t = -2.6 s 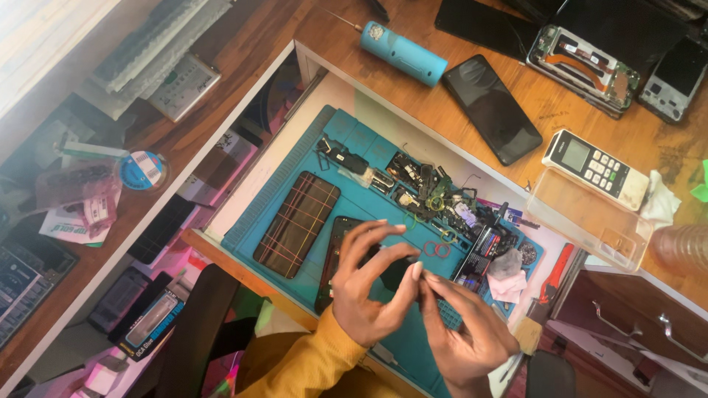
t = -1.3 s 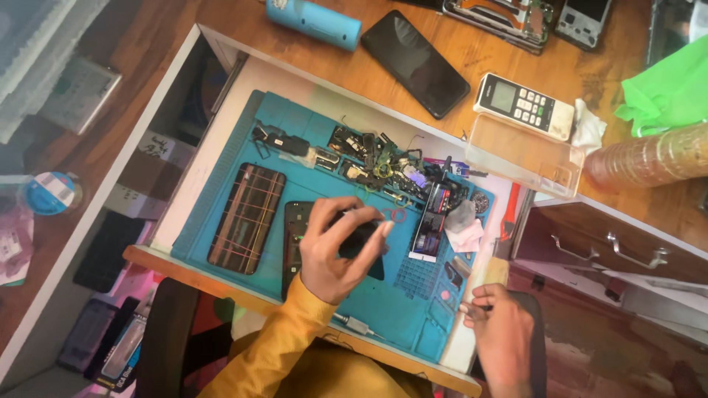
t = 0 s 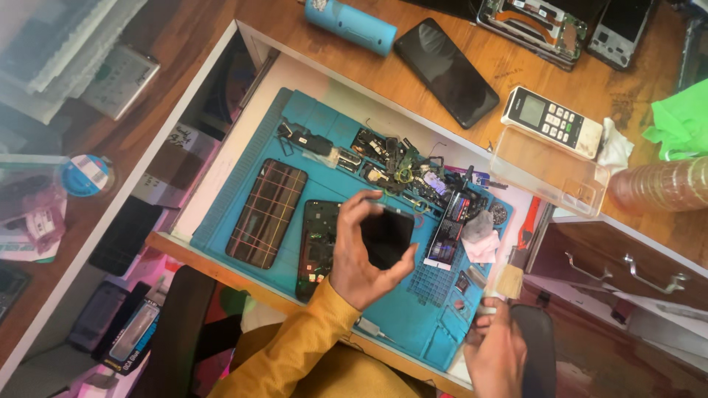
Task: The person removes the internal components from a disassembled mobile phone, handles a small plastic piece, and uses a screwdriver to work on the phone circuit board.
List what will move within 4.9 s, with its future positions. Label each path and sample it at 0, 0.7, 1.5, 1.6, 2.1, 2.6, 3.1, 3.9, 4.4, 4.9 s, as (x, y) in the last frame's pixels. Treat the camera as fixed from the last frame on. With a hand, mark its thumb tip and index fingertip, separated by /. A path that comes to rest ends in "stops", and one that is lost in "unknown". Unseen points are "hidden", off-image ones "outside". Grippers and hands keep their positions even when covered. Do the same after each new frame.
opened black smartphone with exposed circuit board: (386, 238) (383, 232) (384, 234) (383, 235) (392, 253) (391, 325) (373, 318) (357, 302) (363, 295) (366, 290)
clear plastic film sheet: hidden hidden (477, 347) (480, 339) (510, 333) (453, 284) (448, 276) (426, 249) stops
clear plastic film sheet: hidden hidden (477, 347) (480, 339) (510, 333) (455, 284) (454, 276) (431, 247) (430, 244) (438, 248)
small white card with black logo: hidden (482, 336) (483, 333) (495, 335) (534, 330) (460, 300) (464, 286) (485, 319) hidden hidden
left hand: (413, 248)/(375, 202) (407, 247)/(374, 190) (408, 247)/(376, 193) (407, 247)/(375, 193) (398, 270)/(400, 203) (427, 326)/(459, 285) (390, 313)/(435, 278) (362, 283)/(406, 249) (389, 295)/(413, 242) (392, 302)/(414, 249)
right hand: (474, 335)/(488, 303) (480, 315)/(515, 284) (484, 341)/(487, 322) (493, 339)/(499, 333) (522, 333)/(532, 316) (461, 305)/(464, 291) (460, 304)/(470, 293) (494, 315)/(513, 301) (452, 314)/(441, 278) (475, 289)/(455, 272)

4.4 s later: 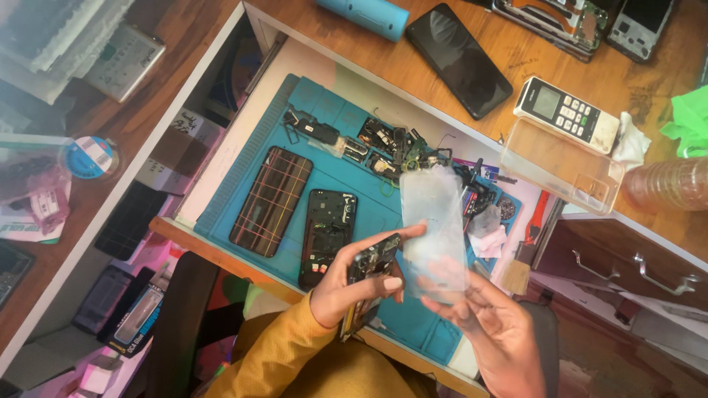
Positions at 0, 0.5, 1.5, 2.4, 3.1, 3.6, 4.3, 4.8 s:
opened black smartphone with exposed circuit board: (367, 283) (371, 278) (372, 279) (386, 275) (364, 273) (363, 273) (353, 277) (345, 276)
clear plastic film sheet: (433, 235) (430, 234) (411, 255) (437, 249) (410, 238) (408, 237) (409, 244) (400, 244)
clear plastic film sheet: (437, 233) (444, 237) (515, 239) (464, 296) (513, 295) (503, 299) (501, 307) (508, 311)
left hand: (394, 283)/(419, 231) (397, 291)/(421, 237) (401, 263)/(411, 224) (420, 283)/(433, 232) (401, 269)/(409, 226) (398, 264)/(407, 223) (390, 273)/(405, 232) (383, 270)/(396, 228)
right hand: (456, 304)/(446, 268) (481, 280)/(460, 262) (523, 277)/(537, 264) (491, 281)/(491, 267) (495, 316)/(539, 282) (487, 300)/(504, 284) (520, 299)/(532, 287) (513, 302)/(532, 287)

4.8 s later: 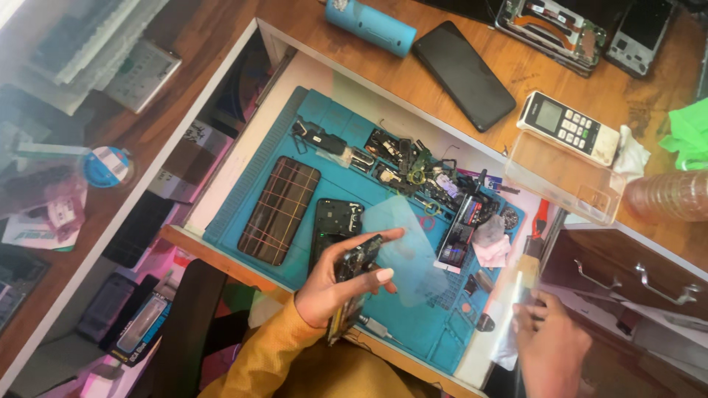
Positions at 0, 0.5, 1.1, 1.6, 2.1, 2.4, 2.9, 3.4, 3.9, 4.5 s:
opened black smartphone with exposed circuit board: (352, 283) (357, 283) (360, 286) (360, 293) (354, 294) (373, 272) (398, 274) (420, 240) (435, 238) (433, 238)
clear plastic film sheet: (405, 251) (407, 250) (409, 253) (417, 255) (430, 256) (432, 240) (485, 243) (477, 274) (485, 268) (475, 281)
clear plastic film sheet: (511, 318) (503, 318) (484, 344) hidden hidden hidden hidden hidden hidden hidden
left hand: (389, 277)/(401, 236) (394, 279)/(405, 239) (395, 280)/(407, 241) (392, 285)/(411, 240) (371, 279)/(415, 233) (406, 294)/(423, 223) (436, 293)/(428, 239) (450, 256)/(428, 201) (461, 252)/(448, 204) (458, 252)/(449, 205)
right hand: (516, 310)/(534, 295) (501, 308)/(524, 295) (483, 315)/(486, 315) (500, 325)/(502, 302) (497, 330)/(497, 294) (498, 320)/(514, 280) (513, 211)/(508, 202) (490, 258)/(492, 241) (496, 245)/(499, 234) (482, 253)/(488, 238)

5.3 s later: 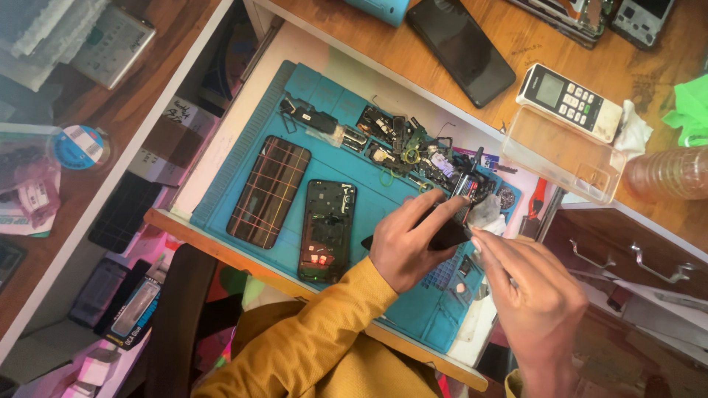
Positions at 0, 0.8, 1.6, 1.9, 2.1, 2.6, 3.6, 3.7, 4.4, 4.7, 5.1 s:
opened black smartphone with exposed circuit board: (427, 232) (427, 233) (426, 232) (426, 233) (426, 233) (424, 232) (424, 233) (424, 234) (415, 236) stops
clear plastic film sheet: (483, 276) (486, 273) (494, 269) (494, 269) (495, 269) (494, 268) (493, 264) (493, 263) (480, 275) (476, 278) (476, 283)
left hand: (453, 251)/(460, 199) (452, 251)/(462, 200) (451, 251)/(462, 201) (452, 250)/(462, 202) (451, 250)/(460, 201) (451, 251)/(461, 201) (450, 253)/(458, 207) (451, 252)/(457, 208) (443, 259)/(449, 241) (438, 261)/(448, 250) (437, 261)/(450, 256)
right hand: (483, 248)/(485, 230) (485, 252)/(484, 231) (485, 242)/(484, 225) (486, 243)/(486, 225) (487, 239)/(488, 224) (484, 241)/(486, 223) (483, 245)/(485, 229) (482, 240)/(484, 226) (472, 254)/(468, 238) (469, 257)/(465, 242) (467, 261)/(462, 244)

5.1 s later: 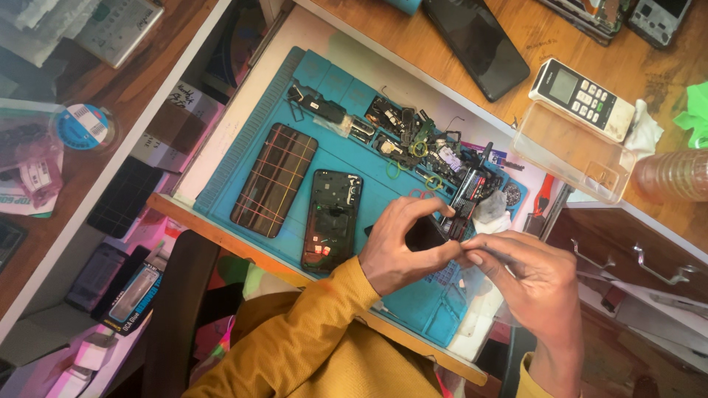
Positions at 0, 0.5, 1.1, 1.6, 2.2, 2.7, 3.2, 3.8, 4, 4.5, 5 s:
clear plastic film sheet: (483, 279) (485, 289) (479, 294) (480, 291) (476, 290) (477, 289) (477, 289) (472, 285) (472, 287) (490, 301) (501, 314)
left hand: (444, 256)/(460, 251) (446, 255)/(462, 246) (448, 258)/(461, 246) (446, 256)/(463, 247) (449, 258)/(463, 244) (446, 258)/(460, 243) (450, 259)/(463, 243) (446, 260)/(462, 243) (446, 260)/(462, 243) (447, 261)/(473, 247) (458, 267)/(483, 247)
right hand: (475, 257)/(470, 239) (483, 263)/(483, 247) (470, 270)/(479, 254) (474, 275)/(483, 259) (472, 274)/(479, 256) (468, 271)/(475, 256) (472, 271)/(479, 253) (466, 274)/(469, 260) (464, 271)/(471, 259) (475, 273)/(485, 262) (488, 276)/(498, 263)

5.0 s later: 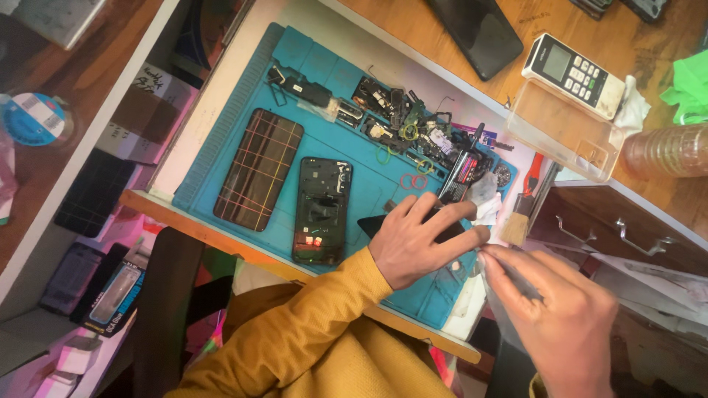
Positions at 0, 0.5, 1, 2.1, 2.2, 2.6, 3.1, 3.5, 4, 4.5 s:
opened black smartphone with exposed circuit board: (423, 231) (422, 232) (420, 233) (419, 221) (419, 219) (418, 219) (411, 218) (415, 221) (416, 231) (419, 240)
clear plastic film sheet: (503, 298) (502, 299) (497, 294) (456, 265) (460, 251) (460, 257) (450, 262) stops
left hand: (457, 251)/(483, 231) (456, 250)/(483, 230) (452, 257)/(461, 246) (435, 245)/(433, 180) (435, 247)/(431, 173) (431, 240)/(426, 177) (421, 234)/(425, 190) (407, 187)/(423, 202) (420, 196)/(408, 209) (431, 213)/(432, 224)
right hand: (490, 261)/(500, 247) (486, 263)/(494, 250) (479, 258)/(481, 238) (459, 237)/(463, 219) (461, 236)/(470, 211) (469, 227)/(475, 217) (457, 238)/(463, 229) (464, 248)/(468, 224) (469, 243)/(474, 231) (474, 243)/(477, 228)

